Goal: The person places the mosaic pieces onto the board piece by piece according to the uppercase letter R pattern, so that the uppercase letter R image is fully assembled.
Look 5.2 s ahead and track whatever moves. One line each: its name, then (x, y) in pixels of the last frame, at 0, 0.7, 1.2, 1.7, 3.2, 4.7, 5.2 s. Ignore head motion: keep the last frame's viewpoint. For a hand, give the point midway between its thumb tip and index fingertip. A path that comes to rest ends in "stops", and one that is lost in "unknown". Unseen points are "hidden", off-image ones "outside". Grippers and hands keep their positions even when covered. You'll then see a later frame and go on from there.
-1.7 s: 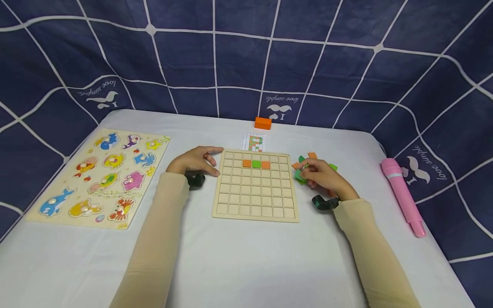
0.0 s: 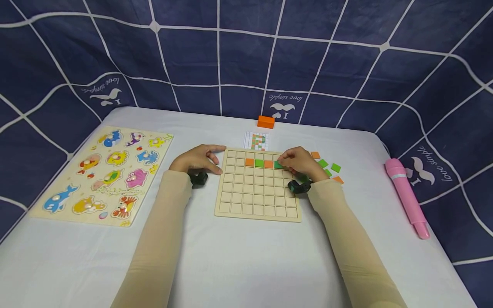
light green square tile: (304, 180) (304, 180) (304, 180) (304, 180) (305, 180) (297, 171) (283, 168)
right hand: (277, 162) (275, 163) (278, 162) (293, 164) (306, 181) (299, 173) (285, 169)

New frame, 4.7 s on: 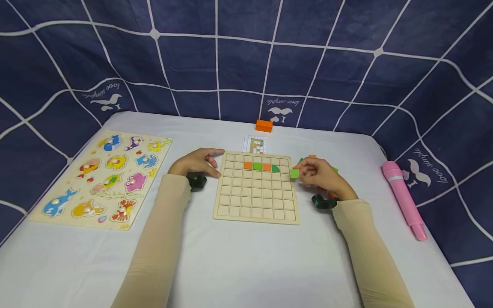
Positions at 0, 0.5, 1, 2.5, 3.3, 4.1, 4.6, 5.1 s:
light green square tile: (294, 174) (281, 170) (267, 171) (248, 172) stops
right hand: (297, 175) (283, 172) (268, 173) (247, 174) (248, 175) (268, 163) (288, 159) (299, 161)

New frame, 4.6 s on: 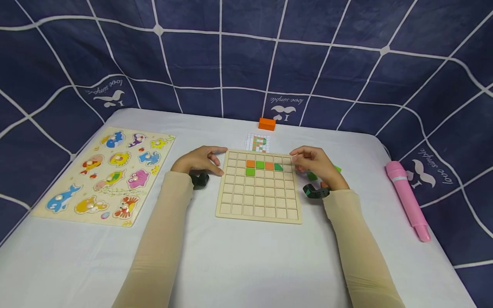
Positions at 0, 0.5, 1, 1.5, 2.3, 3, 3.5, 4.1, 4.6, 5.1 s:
orange square tile: (300, 169) (300, 169) (300, 169) (300, 167) (301, 164) (300, 158) (294, 158) (285, 160) (277, 164) (266, 171)
right hand: (291, 158) (302, 160) (302, 167) (302, 168) (304, 167) (302, 161) (296, 160) (288, 162) (280, 165) (267, 172)

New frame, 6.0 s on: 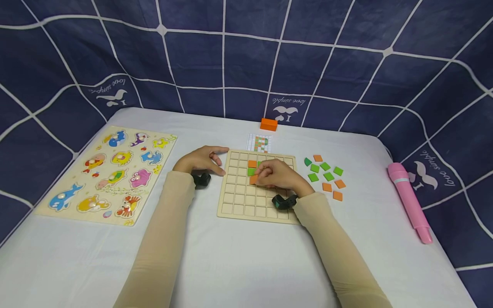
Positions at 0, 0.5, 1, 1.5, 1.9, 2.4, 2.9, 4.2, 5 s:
right hand: (253, 181) (251, 182) (251, 181) (265, 175) (281, 171) (301, 169) (316, 164) (317, 171) (316, 177)

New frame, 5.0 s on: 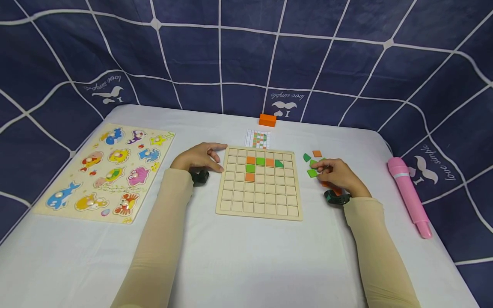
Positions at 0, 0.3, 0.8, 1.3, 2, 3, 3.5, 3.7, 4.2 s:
light green square tile: (312, 173) (312, 173) (312, 172) (313, 170) (310, 167) (288, 169) (275, 170) (271, 171) (263, 174)
right hand: (315, 174) (315, 174) (315, 175) (316, 173) (312, 169) (291, 171) (278, 171) (273, 172) (264, 176)

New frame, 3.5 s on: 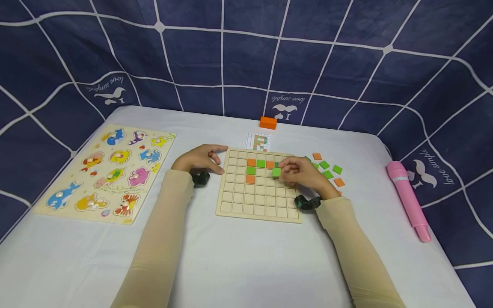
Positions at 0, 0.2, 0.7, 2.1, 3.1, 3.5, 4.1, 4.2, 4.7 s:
light green square tile: (276, 172) (272, 173) (264, 176) (261, 180) stops
right hand: (279, 173) (273, 174) (264, 178) (261, 180) (294, 178) (313, 176) (338, 179) (340, 179) (342, 187)

